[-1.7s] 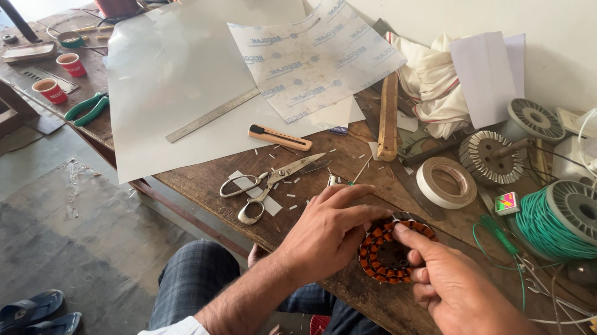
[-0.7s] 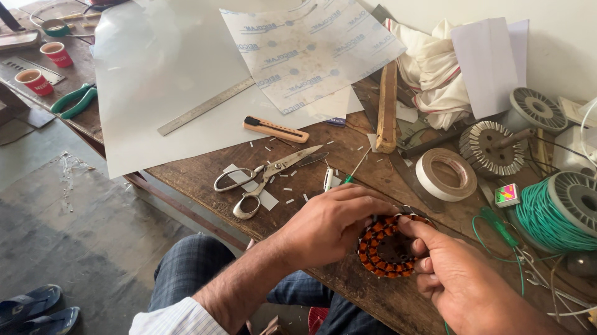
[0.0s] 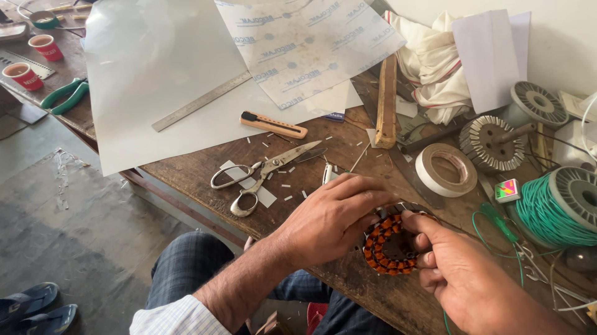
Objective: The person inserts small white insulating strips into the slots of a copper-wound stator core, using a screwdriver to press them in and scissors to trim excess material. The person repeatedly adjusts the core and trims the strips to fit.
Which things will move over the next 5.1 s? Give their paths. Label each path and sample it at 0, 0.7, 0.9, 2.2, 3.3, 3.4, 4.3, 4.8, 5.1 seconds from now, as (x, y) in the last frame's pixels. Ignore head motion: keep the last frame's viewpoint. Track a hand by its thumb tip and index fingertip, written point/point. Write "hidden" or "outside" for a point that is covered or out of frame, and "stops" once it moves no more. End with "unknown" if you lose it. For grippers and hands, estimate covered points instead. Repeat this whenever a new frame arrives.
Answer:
copper-wound stator core: (396, 240) (398, 241) (398, 241) (400, 243) (400, 242) (400, 241) (414, 241) (415, 249) (411, 260)
left hand: (370, 222)/(393, 195) (373, 226)/(395, 204) (375, 227)/(389, 213) (387, 216)/(403, 191) (382, 202)/(381, 197) (386, 205)/(385, 200) (387, 232)/(400, 207) (403, 280)/(418, 246) (411, 301)/(417, 274)
right hand: (415, 218)/(412, 226) (413, 219)/(413, 231) (413, 214)/(413, 230) (408, 217)/(420, 237) (406, 220)/(415, 242) (408, 220)/(415, 241) (492, 204)/(483, 223) (432, 206)/(418, 213) (415, 217)/(406, 214)

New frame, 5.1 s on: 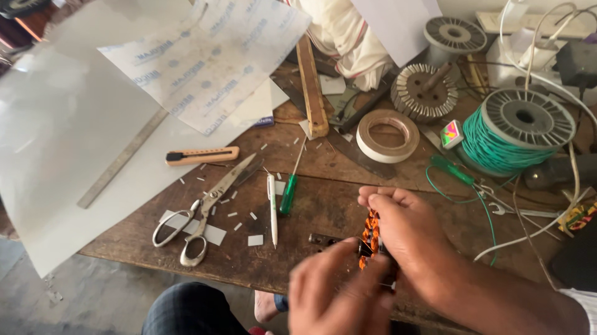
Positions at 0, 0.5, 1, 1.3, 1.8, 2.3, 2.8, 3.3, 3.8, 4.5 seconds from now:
copper-wound stator core: (375, 242) (380, 256) (377, 260) (377, 265) (380, 263) (387, 256) (384, 260) (379, 260) (379, 264) (378, 265)
left hand: (379, 288)/(373, 262) (375, 277)/(370, 277) (374, 279)/(368, 287) (374, 273)/(360, 271) (381, 264)/(362, 257) (244, 268)/(242, 240) (291, 298)/(289, 292) (372, 285)/(372, 272) (374, 285)/(367, 275) (380, 296)/(380, 286)
right hand: (372, 194)/(364, 194) (377, 207)/(366, 202) (373, 210)/(363, 205) (372, 212)/(362, 207) (379, 204)/(369, 203) (378, 197)/(371, 196) (379, 203)/(369, 202) (372, 200)/(363, 203) (372, 200)/(362, 206) (371, 202)/(361, 211)

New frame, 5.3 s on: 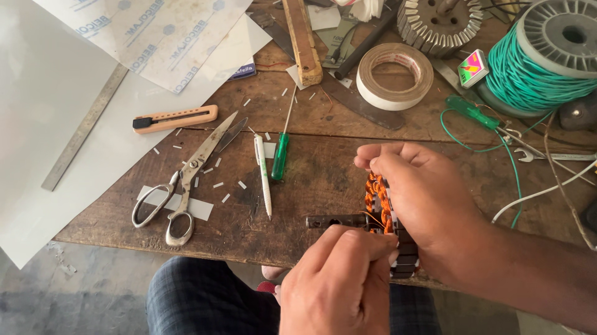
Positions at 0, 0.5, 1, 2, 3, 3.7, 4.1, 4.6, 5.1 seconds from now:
copper-wound stator core: (386, 224) (385, 221) (383, 220) (385, 228) (389, 234) (383, 226) (382, 214) (399, 213) (401, 213)
long green-handled screwdriver: (284, 139) (284, 139) (284, 139) (284, 139) (284, 139) (284, 139) (284, 139) (284, 139) (297, 127)
left hand: (386, 256)/(385, 247) (385, 250)/(384, 238) (382, 249)/(377, 236) (389, 253)/(377, 243) (405, 257)/(389, 245) (373, 243)/(370, 210) (357, 249)/(340, 232) (354, 215)/(344, 194) (289, 146)/(284, 128)
right hand: (378, 158)/(362, 160) (371, 155)/(362, 162) (366, 163)/(354, 167) (377, 185)/(376, 192) (377, 193)/(377, 197) (382, 187)/(380, 192) (397, 186)/(388, 193) (390, 147)/(385, 153) (393, 157)/(386, 149)

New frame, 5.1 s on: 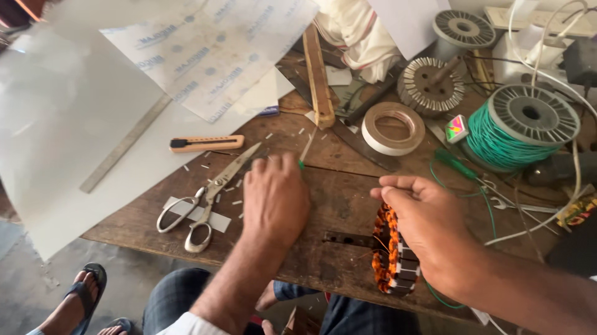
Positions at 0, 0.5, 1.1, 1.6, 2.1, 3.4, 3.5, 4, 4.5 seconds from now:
copper-wound stator core: (393, 248) (394, 253) (389, 255) (387, 254) (379, 224) (394, 247) (394, 245) (382, 184) (374, 186)
long green-handled screwdriver: (303, 160) (308, 191) (277, 297) (310, 270) (428, 277) (308, 185) stops
long white insulating paper strip: (197, 214) (197, 214) (197, 214) (197, 214) (197, 214) (197, 214) (197, 214) (197, 214) (220, 231)
left hand: (294, 176)/(292, 159) (316, 210)/(305, 190) (380, 271)/(374, 258) (387, 271)/(379, 253) (377, 286)/(397, 257) (330, 220)/(341, 218) (330, 208)/(350, 219) (396, 177)/(385, 169) (230, 251)/(223, 231)
right hand: (388, 194)/(382, 187) (385, 192)/(381, 189) (382, 193)/(376, 189) (378, 194)/(372, 190) (375, 191)/(369, 183) (399, 189)/(396, 189) (403, 189)/(398, 187) (456, 176)/(440, 184) (268, 312)/(269, 320)

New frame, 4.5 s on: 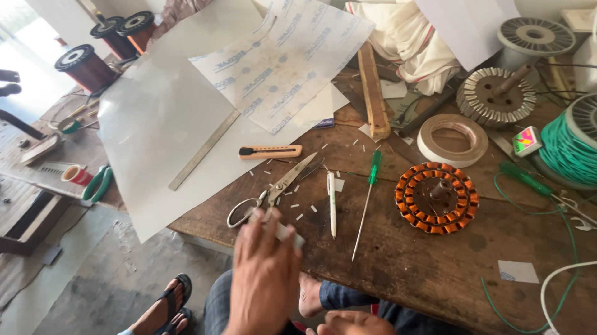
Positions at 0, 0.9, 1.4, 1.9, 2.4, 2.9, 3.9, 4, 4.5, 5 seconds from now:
large metal scissors: (272, 193) (270, 198) (345, 255) (392, 291) (382, 286) (364, 284) (360, 299) stops
long white insulating paper strip: (284, 233) (354, 246) (357, 222) (343, 248) (327, 242) (301, 223) stops
left hand: (291, 253)/(285, 233) (260, 234)/(239, 231) (212, 292)/(210, 289) (162, 317)/(163, 308) (167, 325)/(165, 314) outside/(358, 327) outside outside outside outside
right hand: (322, 317)/(323, 325) (393, 258)/(393, 264) (404, 237)/(396, 242) (399, 260)/(395, 261) (381, 252)/(377, 255) (390, 240)/(389, 246) (399, 256)/(390, 262) (397, 255)/(389, 261) (396, 255)/(384, 260) (401, 253)/(394, 257)

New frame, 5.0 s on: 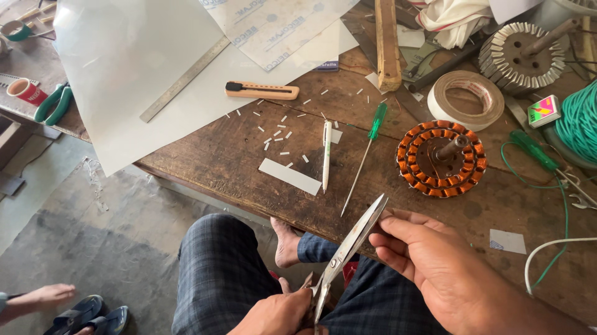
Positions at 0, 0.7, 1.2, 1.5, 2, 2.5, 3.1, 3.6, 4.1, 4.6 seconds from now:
copper-wound stator core: (441, 159) (441, 159) (441, 159) (441, 159) (441, 159) (462, 165) (453, 224) (446, 246) stops
large metal scissors: (338, 258) (326, 256) (257, 166) stops
small white insulating paper piece: hidden hidden (383, 217) (367, 218) hidden hidden hidden hidden (400, 236) (451, 256)
left hand: (324, 332)/(304, 310) (289, 319)/(273, 311) (241, 206)/(227, 197) (357, 219)/(360, 209) (404, 152)/(407, 137) (441, 113)/(425, 130) (386, 177)/(408, 193) (378, 198)/(405, 208) (395, 242)/(390, 215) (441, 263)/(439, 246)
right hand: (390, 217)/(381, 220) (380, 230)/(372, 234) (390, 211)/(383, 224) (376, 216)/(367, 220) (469, 214)/(449, 217) (537, 176)/(516, 175) (482, 164)/(464, 167) (471, 176)/(452, 185) (443, 179)/(429, 185) (443, 171)/(428, 181)

